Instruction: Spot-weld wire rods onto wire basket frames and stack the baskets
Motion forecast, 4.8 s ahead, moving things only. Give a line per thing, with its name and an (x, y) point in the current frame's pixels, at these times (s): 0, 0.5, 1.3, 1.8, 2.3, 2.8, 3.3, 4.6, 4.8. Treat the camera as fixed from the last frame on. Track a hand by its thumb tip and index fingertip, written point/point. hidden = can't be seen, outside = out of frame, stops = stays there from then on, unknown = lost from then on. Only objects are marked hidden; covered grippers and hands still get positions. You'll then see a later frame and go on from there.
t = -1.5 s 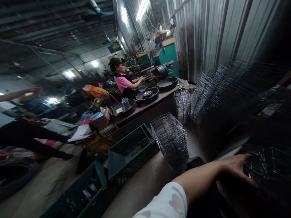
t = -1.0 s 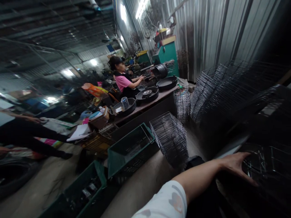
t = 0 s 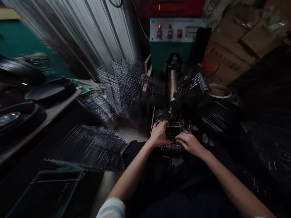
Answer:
wire basket: (177, 135) (177, 127) (175, 124) (172, 120) (170, 117) stops
left hand: (171, 142)/(169, 122) (171, 134)/(167, 117) (171, 129)/(167, 113) (171, 122)/(165, 108) (167, 117)/(164, 101) (160, 111)/(154, 95) (147, 120)/(146, 116) (156, 123)/(153, 119) (156, 123)/(153, 120)
right hand: (177, 139)/(174, 139) (179, 134)/(171, 130) (178, 129)/(171, 124) (175, 121)/(174, 121) (177, 114)/(177, 115) (188, 117)/(188, 115) unknown

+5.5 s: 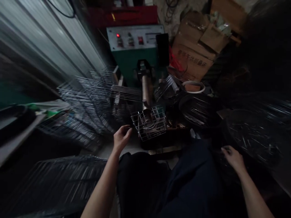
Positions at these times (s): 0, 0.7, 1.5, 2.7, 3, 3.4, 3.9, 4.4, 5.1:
wire basket: (149, 123) (149, 123) (156, 121) (157, 139) (161, 147) (164, 153) (168, 161) stops
left hand: (132, 129)/(130, 127) (132, 118)/(134, 120) (144, 120)/(148, 123) (58, 172)/(47, 168) (59, 174)/(48, 171) unknown
right hand: (222, 150)/(223, 150) (153, 107)/(155, 108) (164, 107)/(167, 108) (161, 129)/(162, 129) unknown

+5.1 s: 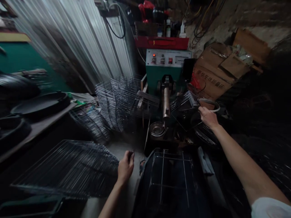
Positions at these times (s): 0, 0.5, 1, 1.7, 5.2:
rectangular wire frame: hidden hidden (195, 183) (176, 190) (174, 196)
left hand: (134, 154)/(133, 155) (149, 165)/(146, 158) (151, 167)/(156, 163) (157, 174)/(156, 161) (150, 185)/(152, 171)
right hand: (199, 112)/(198, 110) (202, 130)/(201, 128) (220, 163)/(214, 157) (197, 180)/(194, 166) (193, 178)/(191, 165)

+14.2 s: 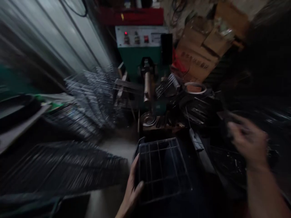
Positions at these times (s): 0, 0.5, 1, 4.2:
left hand: (142, 181)/(137, 158) (131, 171)/(138, 159) (140, 166)/(140, 156) unknown
right hand: (229, 124)/(232, 115) (186, 161)/(184, 152) (186, 165)/(183, 155) unknown

